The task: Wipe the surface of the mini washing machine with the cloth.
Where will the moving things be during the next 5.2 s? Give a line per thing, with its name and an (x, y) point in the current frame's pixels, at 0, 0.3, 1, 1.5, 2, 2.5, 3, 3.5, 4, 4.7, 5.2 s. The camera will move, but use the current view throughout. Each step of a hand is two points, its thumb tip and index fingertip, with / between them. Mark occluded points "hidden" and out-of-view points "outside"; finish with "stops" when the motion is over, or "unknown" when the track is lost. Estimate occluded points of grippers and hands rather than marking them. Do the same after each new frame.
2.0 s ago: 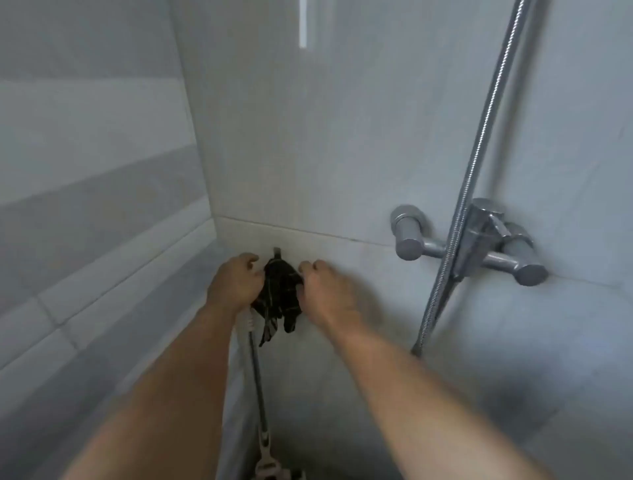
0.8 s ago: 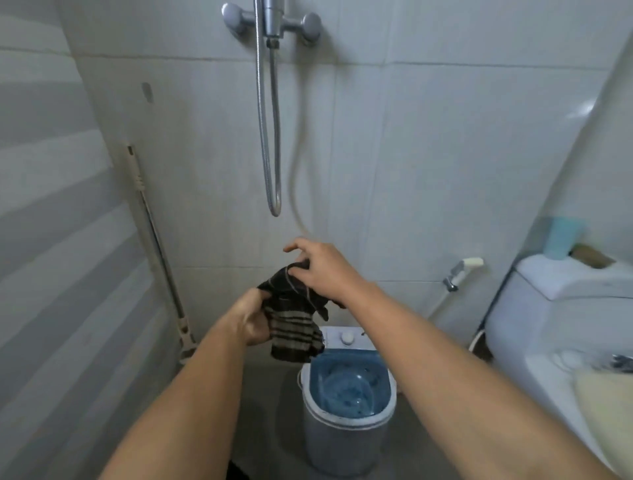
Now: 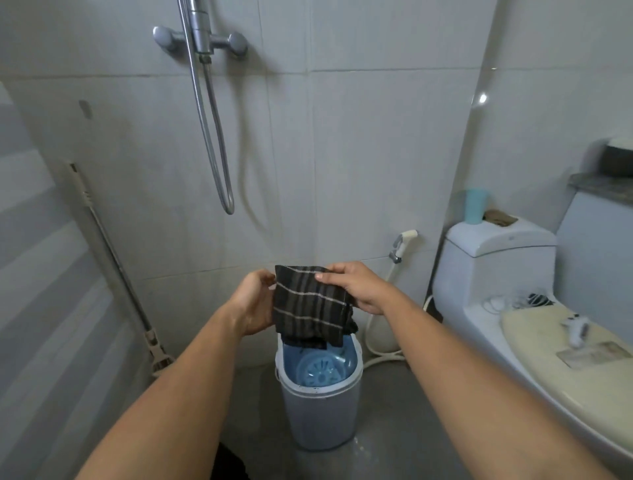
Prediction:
dark striped cloth: (311, 305) (332, 303) (321, 326) (297, 326) (307, 326) (284, 306) (283, 313) stops
left hand: (278, 278)/(296, 284) (312, 299)/(298, 255) (304, 306)/(313, 309) (291, 316)/(300, 315) (256, 333)/(265, 342) (274, 363)/(277, 359) (274, 364)/(278, 360) (275, 364)/(278, 362) (275, 362)/(277, 362) (274, 360)/(278, 358) (274, 359)/(278, 356)
right hand: (316, 280)/(315, 281) (330, 275)/(327, 270) (314, 300)/(312, 310) (300, 310)/(298, 302) (310, 312)/(299, 321) (286, 311)/(289, 305) (288, 316)/(289, 308) (285, 321)/(285, 313) stops

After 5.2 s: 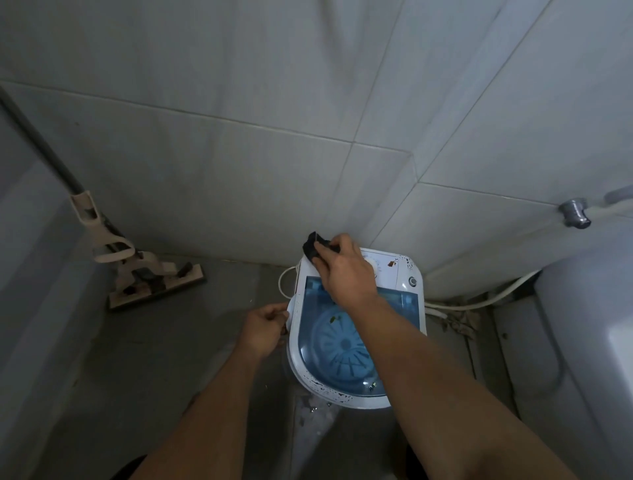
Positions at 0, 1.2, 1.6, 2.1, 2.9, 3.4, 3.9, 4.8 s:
dark striped cloth: (315, 245) (335, 244) (388, 249) (405, 267) (410, 256) (430, 290) (435, 370) (351, 395)
right hand: (316, 260)/(318, 246) (333, 255)/(336, 239) (391, 251)/(393, 238) (406, 274)/(404, 257) (408, 259)/(412, 249) (429, 284)/(428, 275) (436, 351)/(442, 334) (349, 421)/(350, 393)

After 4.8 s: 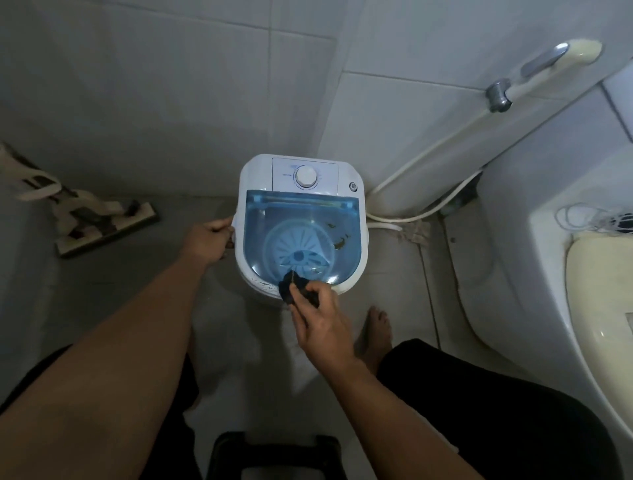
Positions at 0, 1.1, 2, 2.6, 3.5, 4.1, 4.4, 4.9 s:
dark striped cloth: (295, 288) (231, 181) (271, 188) (365, 226) (307, 217) (310, 208) (267, 235) (288, 280)
right hand: (294, 308)/(295, 287) (236, 186)/(234, 175) (273, 197)/(273, 183) (364, 230)/(367, 217) (303, 232)/(309, 216) (308, 223)/(315, 204) (274, 247)/(271, 227) (280, 298)/(285, 274)

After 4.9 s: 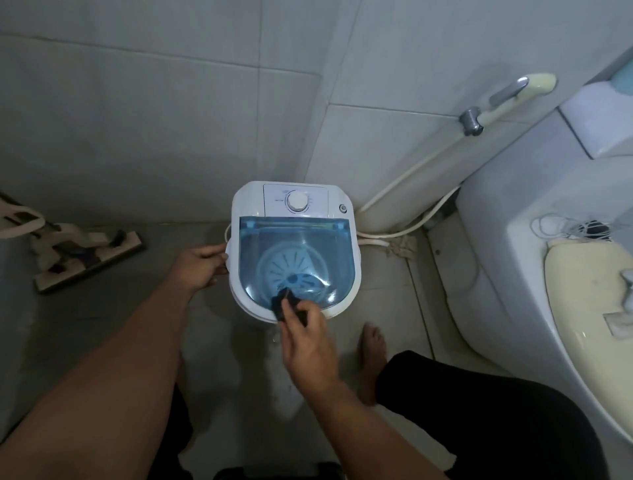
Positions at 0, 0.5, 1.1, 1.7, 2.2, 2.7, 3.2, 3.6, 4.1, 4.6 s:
dark striped cloth: (286, 305) (317, 231) (263, 175) (235, 261) (238, 248) (267, 364) (355, 298) (356, 313) (354, 219) (346, 203)
right hand: (279, 324)/(283, 299) (315, 241)/(322, 225) (262, 184)/(266, 170) (249, 278)/(234, 257) (250, 260)/(238, 241) (282, 373)/(262, 363) (362, 286)/(370, 275) (375, 298)/(384, 290) (358, 221)/(361, 209) (352, 208)/(352, 200)

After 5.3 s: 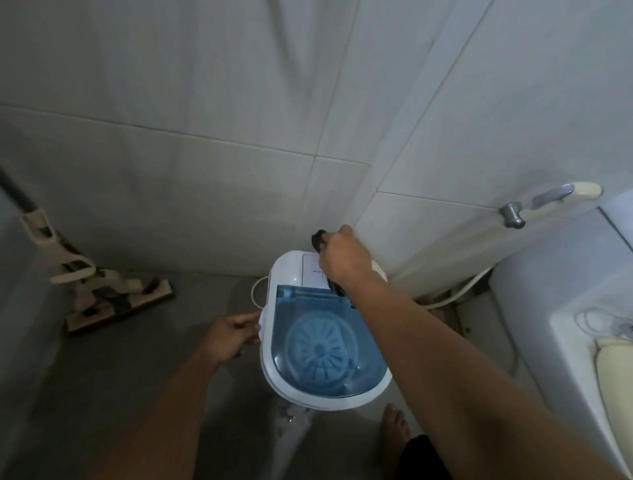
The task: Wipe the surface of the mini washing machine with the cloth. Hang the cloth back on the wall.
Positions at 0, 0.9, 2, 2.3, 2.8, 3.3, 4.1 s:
dark striped cloth: (320, 241) (260, 271) (282, 454) (332, 447) (379, 384) hidden hidden
left hand: (258, 327)/(266, 313) (256, 327)/(264, 314) (257, 330)/(263, 318) (262, 331)/(267, 329) (375, 330)/(380, 315) unknown
right hand: (327, 248)/(327, 244) (272, 273)/(264, 270) (300, 472)/(285, 459) (326, 410)/(316, 397) (402, 330)/(392, 284) unknown

